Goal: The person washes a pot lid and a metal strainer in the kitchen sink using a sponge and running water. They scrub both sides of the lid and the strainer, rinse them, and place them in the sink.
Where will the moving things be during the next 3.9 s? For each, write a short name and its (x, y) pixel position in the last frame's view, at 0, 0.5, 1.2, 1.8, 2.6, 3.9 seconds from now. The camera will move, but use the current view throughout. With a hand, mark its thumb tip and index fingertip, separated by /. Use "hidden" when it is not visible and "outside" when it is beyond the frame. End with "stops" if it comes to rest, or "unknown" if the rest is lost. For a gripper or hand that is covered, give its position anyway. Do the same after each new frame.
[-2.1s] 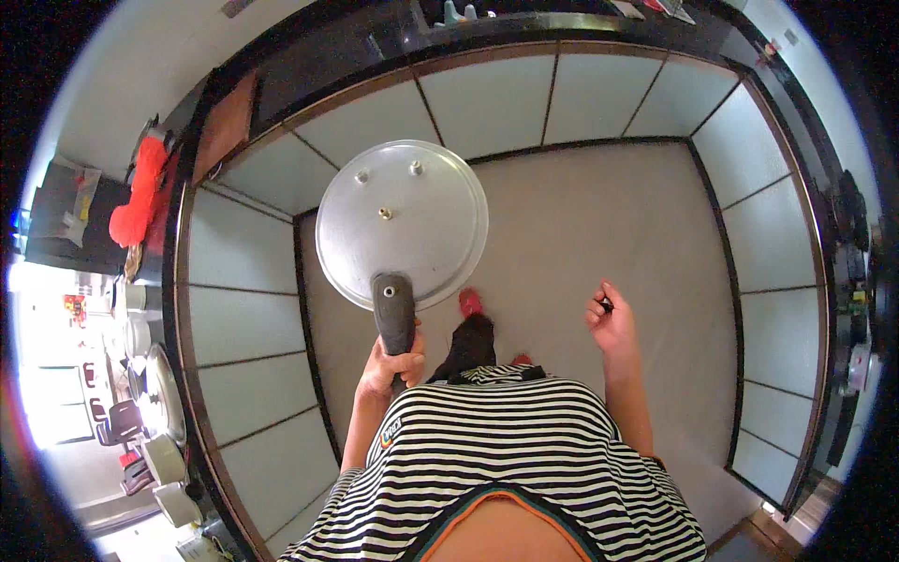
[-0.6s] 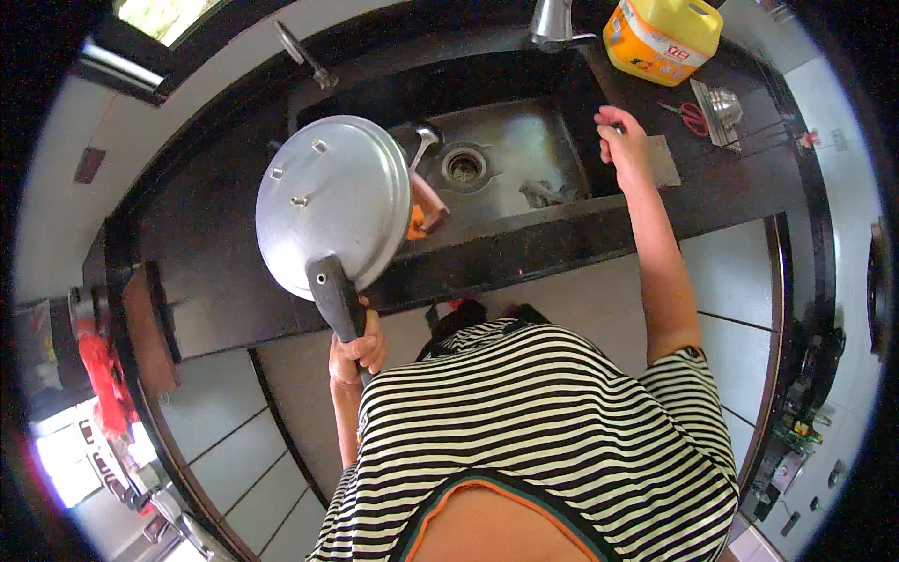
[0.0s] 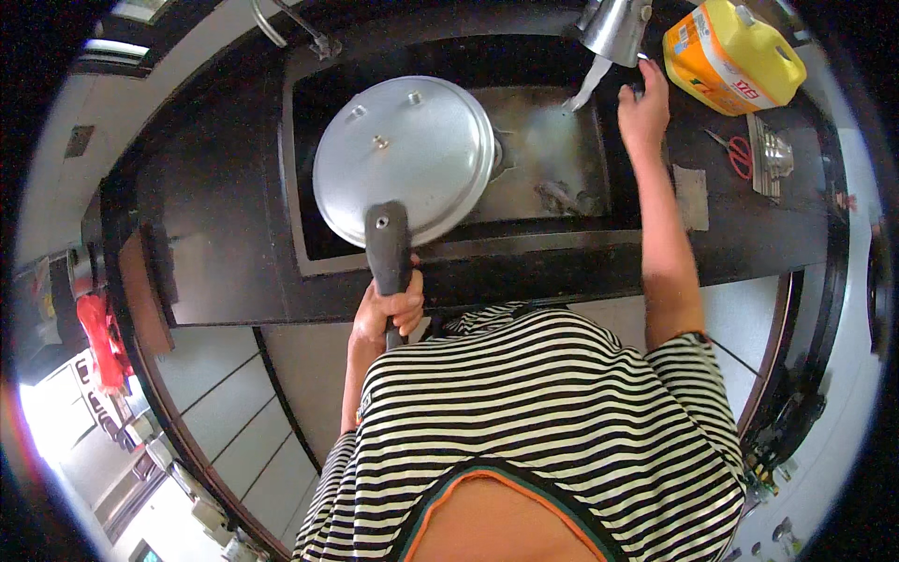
silver pressure cooker lid with black handle: (403, 164) (390, 165) (411, 170) (405, 178) (400, 166) (379, 162)
small black pressure valve weight: (636, 93) (458, 148) (666, 177) (744, 251) (735, 268) (735, 268)
grey scouring cloth: (691, 198) (691, 198) (691, 198) (691, 198) (427, 206) (509, 187)
chrome faucet lever: (642, 58) (544, 32) hidden hidden hidden hidden
left hand: (416, 301)/(416, 260) (397, 281)/(404, 252) (395, 259)/(409, 239) (379, 264)/(395, 246) (391, 284)/(404, 261) (376, 298)/(389, 264)
right hand: (629, 80)/(643, 61) (451, 126)/(438, 120) (651, 169)/(664, 151) (736, 226)/(757, 209) (427, 209)/(429, 187) (482, 180)/(500, 173)

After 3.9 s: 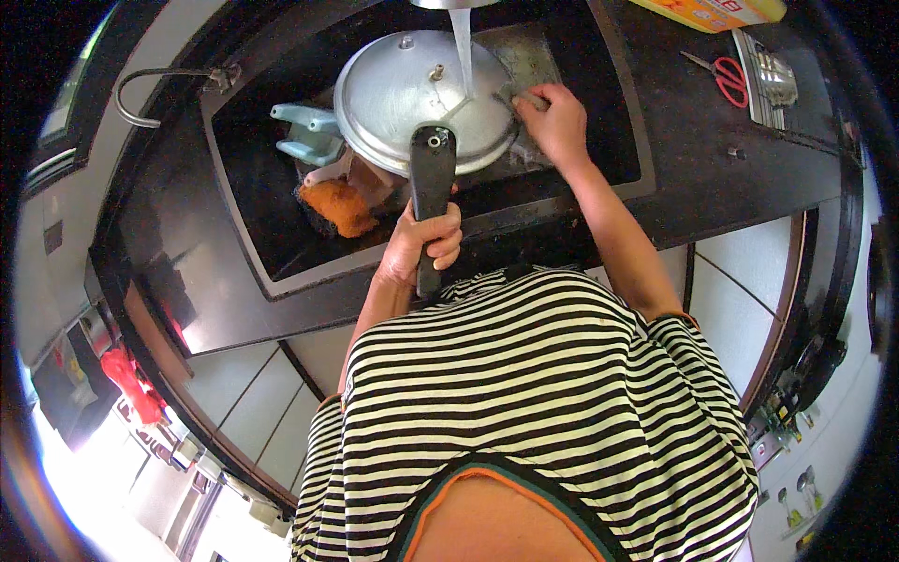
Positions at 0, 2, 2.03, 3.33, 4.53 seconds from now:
silver pressure cooker lid with black handle: (427, 105) (405, 150) (409, 153) (413, 184) hidden
clear plastic wrapper: (527, 152) (541, 162) (541, 164) (525, 176) (319, 461)
left hand: (454, 221)/(455, 190) (444, 213)/(434, 220) (446, 212)/(439, 219) (413, 248)/(373, 230) (464, 499)/(463, 498)
right hand: (513, 104)/(526, 96) (566, 147)/(561, 140) (570, 150)/(563, 141) (552, 153)/(543, 139) (310, 453)/(309, 456)

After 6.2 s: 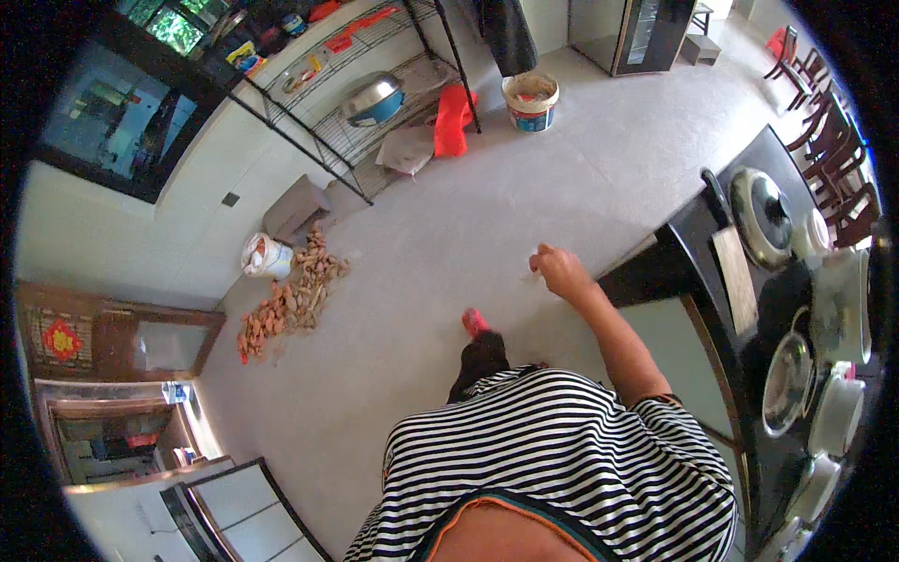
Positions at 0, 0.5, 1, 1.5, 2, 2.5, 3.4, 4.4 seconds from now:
clear plastic wrapper: (535, 273) (544, 79) (526, 63) hidden hidden hidden hidden hidden
white trash bucket: (531, 103) (531, 103) (531, 103) (531, 103) (534, 106) (535, 107) (582, 154) (427, 367)
left hand: (421, 434)/(418, 431) (384, 258)/(386, 258) (413, 192)/(411, 194) (428, 150)/(426, 153) (429, 149)/(427, 153) (437, 139)/(434, 144) (458, 117)/(458, 119) (537, 221)/(542, 224)
right hand: (549, 270)/(540, 268) (546, 62)/(534, 58) (536, 90)/(532, 84) (552, 122)/(554, 132) (557, 98)/(555, 110) (548, 113)/(552, 119) (571, 142)/(569, 152) (417, 360)/(414, 355)

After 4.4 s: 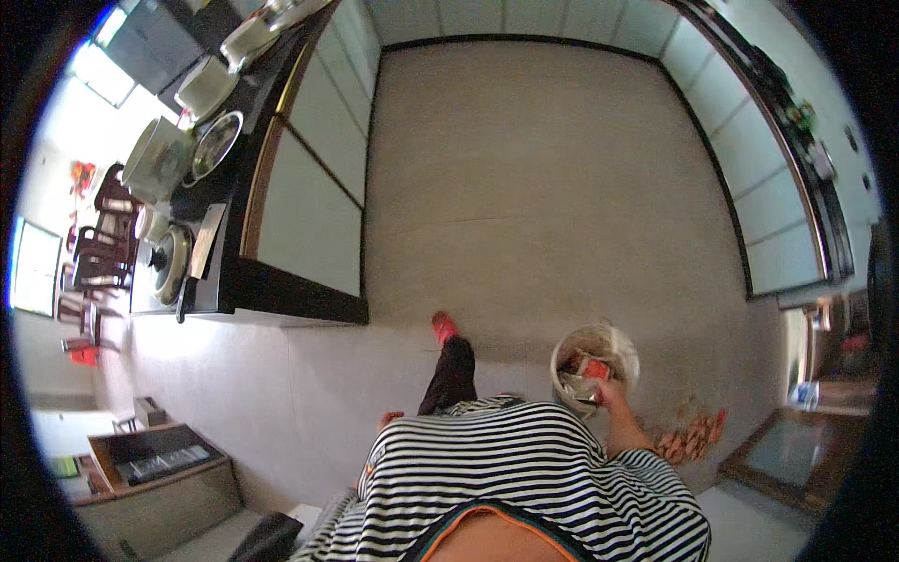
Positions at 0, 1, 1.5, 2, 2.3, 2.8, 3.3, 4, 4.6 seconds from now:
white trash bucket: (594, 368) (553, 159) (486, 78) (421, 61) (406, 61) stops
left hand: (411, 417)/(408, 411) (385, 204)/(384, 207) (386, 146)/(387, 151) (378, 108)/(379, 114) (387, 94)/(388, 100) (445, 40)/(444, 45) (478, 1)/(477, 6) outside outside
right hand: (597, 379)/(596, 385) (560, 182)/(556, 186) (492, 87)/(496, 92) (428, 74)/(434, 76) (428, 80)/(428, 83) (535, 57)/(537, 60) (577, 53)/(576, 55) outside outside

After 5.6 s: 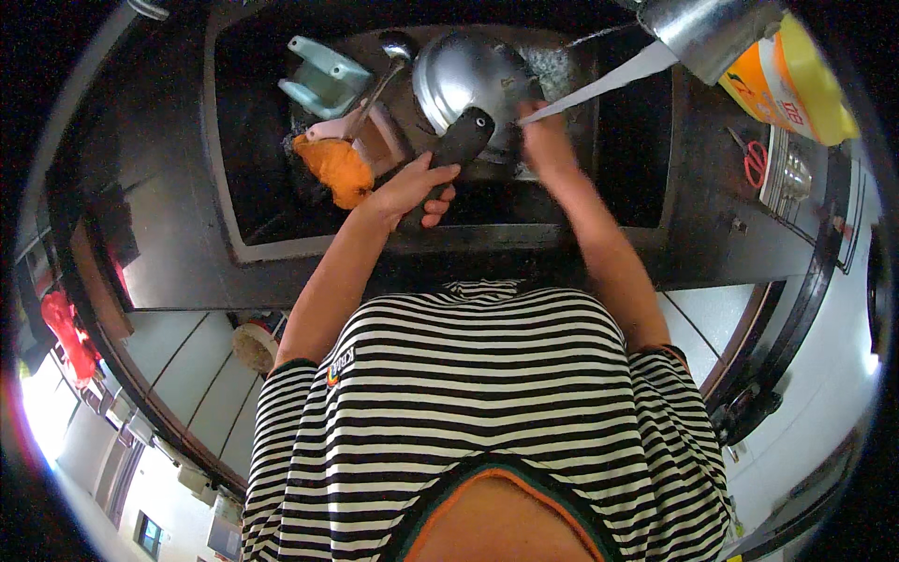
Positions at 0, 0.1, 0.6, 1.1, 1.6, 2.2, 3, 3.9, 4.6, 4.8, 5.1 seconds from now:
silver pressure cooker lid with black handle: (475, 93) (477, 98) (472, 98) (494, 101) (522, 110) (539, 101) (534, 132) (510, 137) (522, 140) (531, 147) (539, 145)
grey scouring cloth: hidden (544, 168) (499, 148) (511, 100) (543, 64) (523, 123) (603, 87) (594, 104) (566, 124) (599, 137) (612, 141)
left hand: (460, 171)/(451, 171) (459, 175)/(452, 173) (461, 179)/(453, 172) (465, 195)/(445, 162) (452, 205)/(448, 159) (457, 209)/(453, 167) (455, 207)/(454, 165) (430, 205)/(429, 161) (522, 171)/(505, 137) (519, 179)/(500, 144) (525, 181)/(507, 142)
right hand: (522, 137)/(518, 113) (537, 140)/(533, 121) (510, 153)/(502, 125) (493, 123)/(488, 104) (540, 96)/(531, 72) (520, 151)/(512, 131) (586, 115)/(579, 86) (589, 127)/(587, 96) (559, 132)/(566, 114) (588, 127)/(591, 120) (598, 126)/(602, 122)

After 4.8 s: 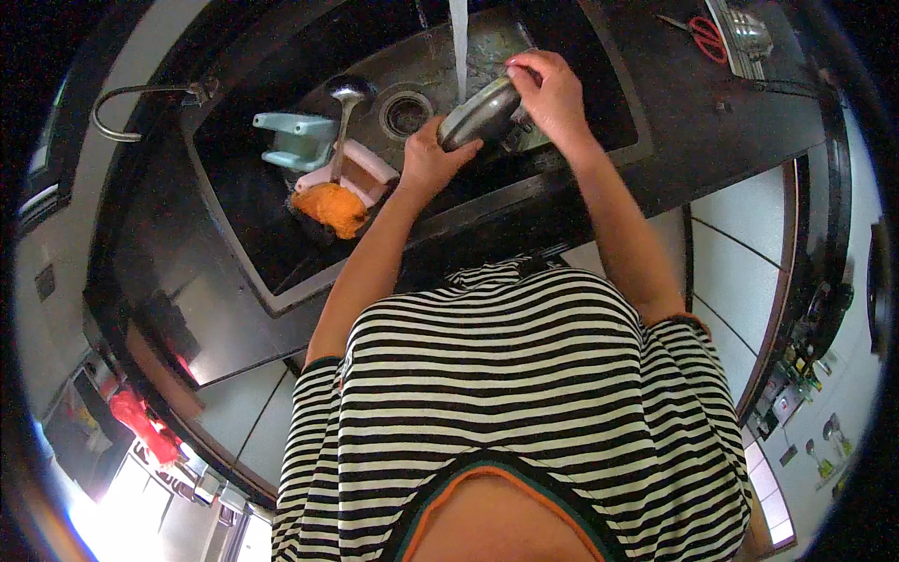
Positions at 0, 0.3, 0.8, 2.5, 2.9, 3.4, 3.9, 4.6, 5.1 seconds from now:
silver pressure cooker lid with black handle: (482, 112) (488, 108) (474, 113) (425, 55) (442, 64) (430, 89) (421, 86) (430, 72) (408, 68)
grey scouring cloth: (525, 73) (538, 71) (499, 74) (424, 96) (414, 70) (474, 2) (479, 37) (483, 68) (468, 94)
left hand: (480, 142)/(453, 122) (485, 142)/(458, 117) (475, 142)/(449, 118) (378, 35)/(381, 61) (350, 41)/(400, 64) (345, 56)/(381, 79) (362, 75)/(367, 86) (358, 62)/(373, 77) (323, 79)/(344, 86)
right hand: (510, 70)/(511, 63) (518, 65)/(520, 59) (491, 75)/(492, 70) (427, 105)/(429, 89) (434, 69)/(426, 46) (453, 41)/(451, 28) (487, 30)/(487, 13) (477, 78)/(480, 58) (482, 91)/(470, 77)

